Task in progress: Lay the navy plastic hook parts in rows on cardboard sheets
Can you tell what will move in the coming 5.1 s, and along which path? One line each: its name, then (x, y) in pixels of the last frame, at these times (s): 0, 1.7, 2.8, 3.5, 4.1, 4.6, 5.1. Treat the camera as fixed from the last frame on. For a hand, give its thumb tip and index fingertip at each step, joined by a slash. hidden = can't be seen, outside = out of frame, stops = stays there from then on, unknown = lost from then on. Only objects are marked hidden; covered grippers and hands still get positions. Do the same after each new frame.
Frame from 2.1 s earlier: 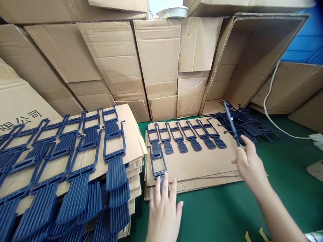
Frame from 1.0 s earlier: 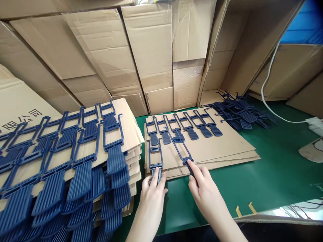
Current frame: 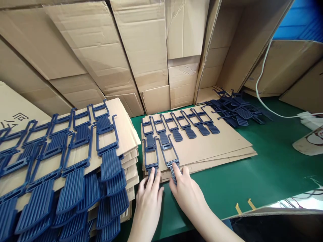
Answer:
navy plastic hook part: hidden (238, 93) (186, 153) (196, 136) stops
right hand: (175, 177)/(173, 164) (243, 104)/(250, 96) (189, 166)/(186, 156) (251, 112)/(263, 101) (246, 115)/(249, 110) (263, 109)/(272, 98) (262, 110)/(272, 99)

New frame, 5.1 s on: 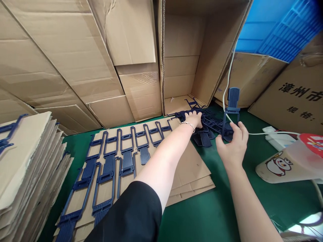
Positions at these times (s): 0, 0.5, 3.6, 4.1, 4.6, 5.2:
navy plastic hook part: (232, 113) (226, 113) (152, 188) outside (137, 211) (139, 198)
bunch of navy hook parts: (199, 124) (202, 125) hidden hidden hidden (54, 167)
left hand: (202, 125)/(201, 114) (205, 125)/(207, 117) unknown
right hand: (221, 136)/(231, 123) (217, 135)/(225, 124) (181, 150)/(164, 156) outside/(146, 217) (173, 237)/(146, 230) (158, 228)/(144, 214)

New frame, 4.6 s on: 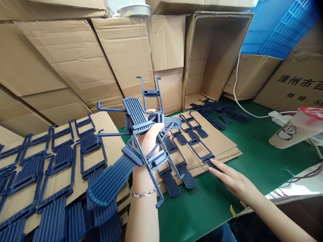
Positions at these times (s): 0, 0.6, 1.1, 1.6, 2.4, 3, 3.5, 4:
navy plastic hook part: (205, 155) (194, 157) stops
bunch of navy hook parts: hidden (145, 133) (154, 135) (169, 136) (151, 136) stops
navy plastic hook part: hidden hidden hidden (202, 131) (215, 139) (215, 150) (210, 146) (203, 149)
right hand: (226, 175)/(209, 169) (210, 178)/(197, 170) (215, 167)/(208, 152) (201, 118)/(189, 115) (210, 137)/(212, 131) (209, 140)/(208, 145) (202, 146)/(206, 144) (200, 150)/(207, 144)

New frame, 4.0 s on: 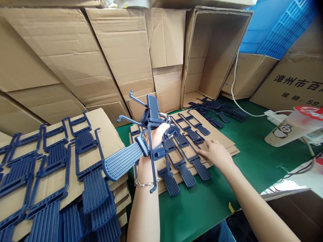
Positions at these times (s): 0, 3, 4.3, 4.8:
bunch of navy hook parts: (149, 134) (154, 135) (197, 125) (208, 133)
navy plastic hook part: (202, 147) (210, 150) stops
navy plastic hook part: hidden hidden (229, 156) (253, 152)
left hand: (170, 124)/(167, 114) (170, 125)/(174, 123) (201, 138)/(199, 142) (205, 133)/(197, 118)
right hand: (199, 149)/(205, 142) (231, 157)/(229, 147) (208, 148)/(209, 141) unknown

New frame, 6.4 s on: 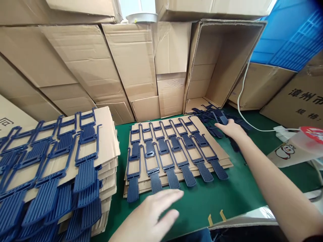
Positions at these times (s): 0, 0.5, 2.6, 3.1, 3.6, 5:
navy plastic hook part: (134, 171) (134, 171) (138, 179) (143, 195) (146, 190) (128, 154)
navy plastic hook part: (152, 167) (152, 167) (157, 176) (163, 191) (164, 190) (162, 152)
navy plastic hook part: (168, 164) (168, 164) (172, 174) (181, 190) (181, 190) (176, 163)
navy plastic hook part: (182, 161) (182, 161) (185, 175) (196, 191) (197, 193) (198, 171)
bunch of navy hook parts: (224, 122) (227, 125) (235, 138) stops
navy plastic hook part: (197, 157) (197, 157) (204, 170) (217, 183) (218, 188) (231, 153)
navy plastic hook part: (210, 155) (210, 155) (220, 167) (235, 180) (237, 185) (262, 148)
cardboard sheet with hook rows: (174, 148) (174, 148) (180, 155) (189, 168) (191, 167) (189, 135)
left hand: (175, 213)/(183, 194) (139, 165)/(129, 158) (122, 195)/(125, 186) (133, 203)/(136, 196) (139, 196)/(138, 186) (107, 165)/(114, 153)
right hand: (215, 124)/(227, 123) (221, 127)/(225, 122) (222, 150)/(223, 150) (232, 158)/(231, 157) (238, 164)/(235, 157) (254, 125)/(246, 118)

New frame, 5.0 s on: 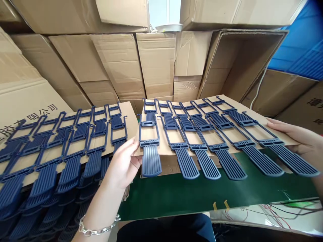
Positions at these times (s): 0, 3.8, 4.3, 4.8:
cardboard sheet with hook rows: (204, 128) (84, 133) stops
cardboard sheet marked FSC: (172, 165) (184, 145) (184, 148) (185, 135)
right hand: (265, 125)/(258, 120) (173, 181)/(174, 162) (180, 181)/(176, 165) (203, 144)/(192, 141)

